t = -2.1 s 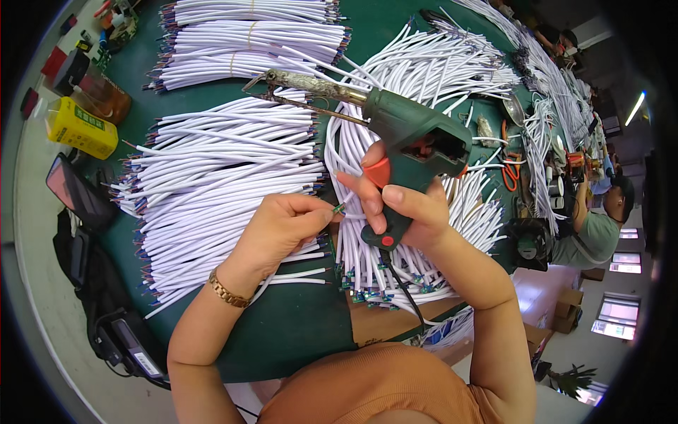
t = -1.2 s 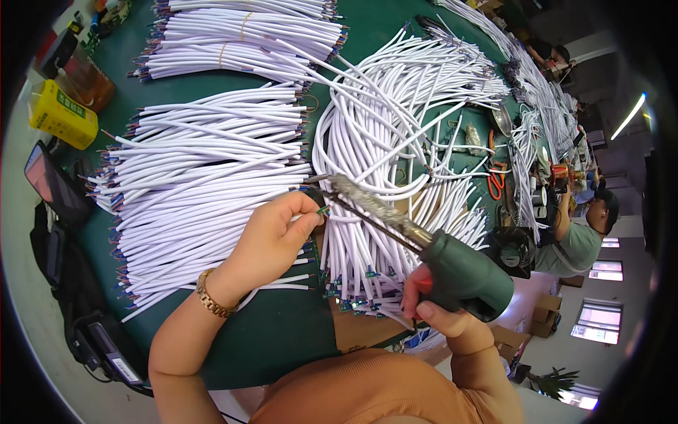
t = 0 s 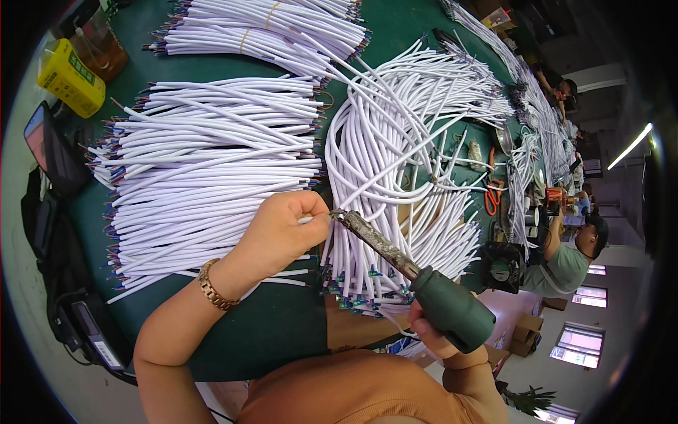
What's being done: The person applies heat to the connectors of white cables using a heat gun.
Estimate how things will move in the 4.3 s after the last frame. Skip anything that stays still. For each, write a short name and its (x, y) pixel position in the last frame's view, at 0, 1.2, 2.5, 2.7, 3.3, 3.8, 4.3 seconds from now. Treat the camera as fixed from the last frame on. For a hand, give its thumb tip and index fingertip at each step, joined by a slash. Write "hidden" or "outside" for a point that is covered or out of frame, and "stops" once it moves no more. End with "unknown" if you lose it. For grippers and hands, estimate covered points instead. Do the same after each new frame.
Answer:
green soldering heat gun: (436, 297) (459, 297) (515, 327) (509, 317) (485, 296) (444, 302) (451, 309)
white cable: (306, 219) (309, 218) (412, 142) (415, 123) hidden hidden hidden
white cable: hidden hidden hidden hidden (266, 191) (377, 347) (377, 342)
left hand: (326, 222)/(325, 231) (331, 222)/(325, 232) (423, 141)/(416, 133) (425, 119)/(414, 113) (290, 186)/(288, 186) (391, 348)/(383, 341) (390, 346)/(381, 340)
right hand: (415, 323)/(411, 297) (415, 325)/(426, 298) (488, 334)/(498, 316) (484, 325)/(492, 306) (462, 319)/(463, 294) (395, 338)/(417, 304) (397, 341)/(420, 311)

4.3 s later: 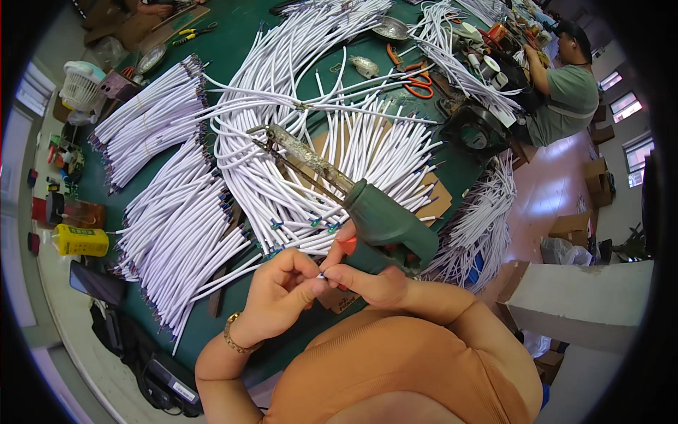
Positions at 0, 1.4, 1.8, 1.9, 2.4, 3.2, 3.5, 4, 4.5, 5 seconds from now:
green soldering heat gun: (376, 215) (424, 272) (422, 285) (422, 286) (422, 287) (456, 250) (451, 204) (232, 121) (240, 120) (315, 149)
white cable: (305, 282) (295, 250) (295, 251) (296, 251) (297, 251) (299, 231) (223, 175) (224, 211) (228, 212) (232, 214)
left hand: (323, 281)/(318, 280) (304, 240)/(294, 245) (307, 241)/(296, 247) (306, 242)/(296, 247) (308, 242)/(296, 247) (309, 228)/(309, 213) (222, 161)/(222, 175) (234, 202)/(240, 201) (237, 204)/(240, 210) (238, 205)/(243, 213)
right hand: (333, 274)/(332, 236) (391, 293)/(390, 290) (400, 306)/(395, 300) (401, 305)/(397, 300) (401, 306)/(391, 294) (418, 277)/(420, 256) (411, 243)/(413, 211) (232, 157)/(224, 147) (241, 168)/(233, 152) (302, 206)/(312, 183)

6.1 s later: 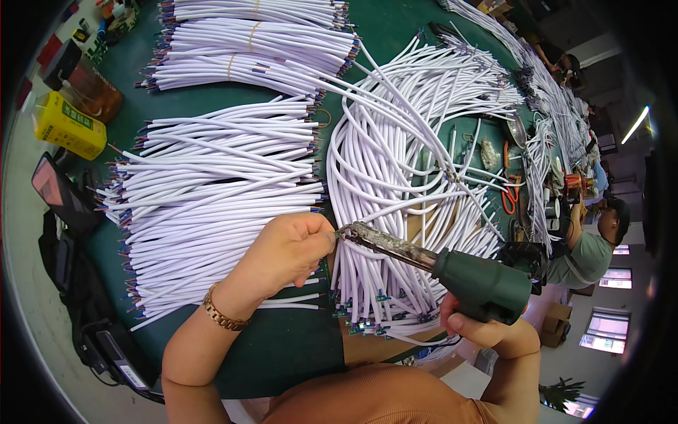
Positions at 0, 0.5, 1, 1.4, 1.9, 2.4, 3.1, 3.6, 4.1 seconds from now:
green soldering heat gun: (462, 278) (460, 276) (506, 270) (507, 259) (452, 157) (519, 220) (518, 321) (500, 296) (494, 342)
white cable: (316, 241) (317, 241) (322, 240) (321, 241) (337, 243) (459, 249) (443, 293) (412, 312) (404, 310)
left hand: (330, 238)/(329, 254) (330, 240)/(330, 255) (334, 238)/(333, 251) (337, 240)/(336, 250) (329, 241)/(357, 231) (465, 245)/(473, 246) (435, 308)/(442, 303) (414, 315)/(420, 311) (407, 318)/(415, 316)
right hand: (450, 325)/(440, 280) (453, 323)/(443, 279) (469, 321)/(467, 281) (468, 312)/(463, 267) (420, 212)/(417, 170) (485, 255)/(519, 225) (483, 345)/(503, 321) (478, 331)/(479, 300) (455, 367)/(465, 343)

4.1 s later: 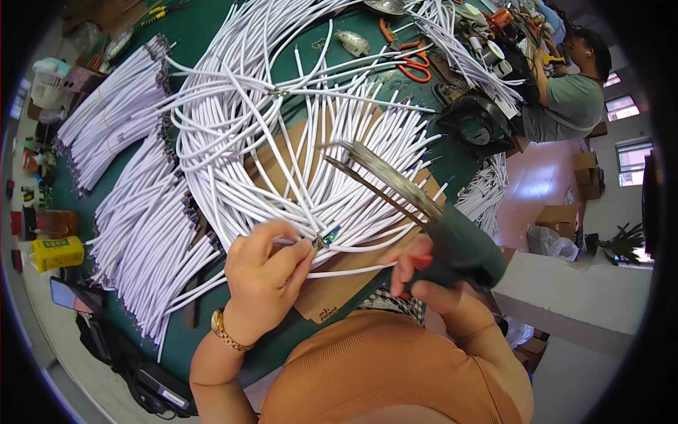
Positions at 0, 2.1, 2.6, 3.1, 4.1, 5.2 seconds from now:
green soldering heat gun: (456, 238) (460, 292) (418, 230) (421, 179) (420, 295) (397, 295)
white cable: (292, 246) (305, 243) (304, 236) (289, 240) (271, 247) (269, 249)
left hand: (307, 252)/(305, 247) (311, 249)/(307, 250) (315, 229)/(321, 221) (298, 248)/(286, 239) (285, 252)/(271, 250) (279, 254)/(269, 249)
right hand: (410, 289)/(410, 253) (416, 309)/(416, 296) (382, 265)/(382, 241) (381, 229)/(381, 187) (403, 319)/(401, 318) (387, 320)/(387, 319)

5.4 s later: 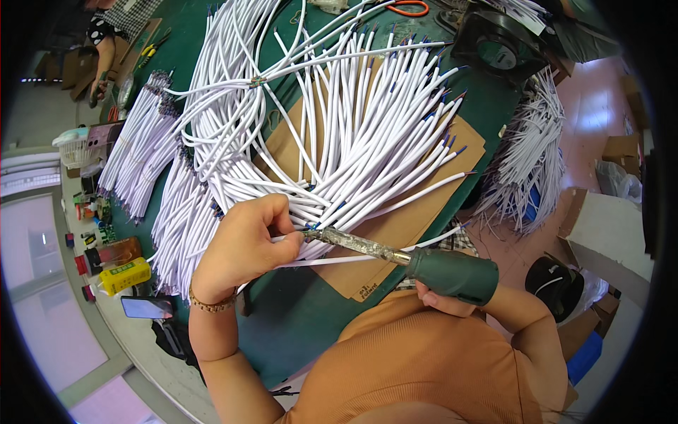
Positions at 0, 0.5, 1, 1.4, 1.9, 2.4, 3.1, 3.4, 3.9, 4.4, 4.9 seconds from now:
green soldering heat gun: (436, 268) (456, 268) (446, 193) (406, 170) (401, 147) (393, 149) (459, 250) (462, 260) (458, 261) (462, 266) (480, 251)
white cable: (282, 237) (286, 235) (293, 224) (305, 228) (308, 225) (312, 229) (311, 230) (313, 229) (314, 228) stops
left hand: (296, 241)/(280, 239) (297, 238)/(284, 237) (299, 224)/(301, 220) (325, 232)/(313, 228) (320, 225)/(315, 222) stops
right hand: (422, 295)/(425, 292) (430, 285)/(431, 279) (407, 259)/(397, 213) (374, 240)/(358, 196) (385, 222)/(364, 173) (374, 220)/(355, 183) (426, 275)/(430, 268) (442, 278)/(443, 275) (439, 281)/(439, 273) (444, 280)/(437, 267) (450, 271)/(450, 264)

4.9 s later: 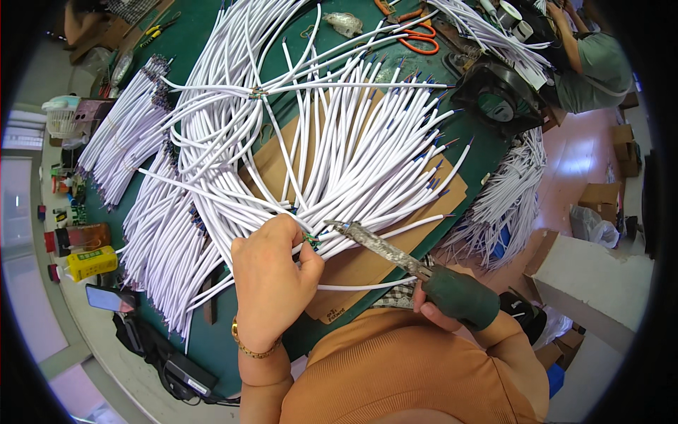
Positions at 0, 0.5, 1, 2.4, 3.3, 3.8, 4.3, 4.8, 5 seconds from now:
green soldering heat gun: (448, 288) (431, 289) (430, 291) (520, 265) (512, 256) (500, 243) (437, 243) (395, 250) (397, 248)
white cable: (296, 248) (295, 248) (296, 248) (270, 206) (298, 70) (261, 78) hidden hidden hidden
white cable: hidden hidden hidden hidden hidden hidden (158, 181) (307, 312) (314, 303)
left hand: (300, 246)/(295, 245) (303, 249)/(296, 244) (300, 248)/(296, 243) (274, 225)/(259, 192) (312, 82)/(293, 78) (261, 71)/(251, 66) (162, 181)/(163, 177) (307, 318)/(306, 315) (314, 308)/(313, 306)
right hand: (417, 304)/(418, 297) (411, 311)/(413, 312) (412, 303)/(413, 307) (475, 287)/(486, 255) (469, 278)/(480, 247) (466, 267)/(475, 233) (403, 290)/(400, 250) (334, 292)/(330, 265) (335, 298)/(339, 266)

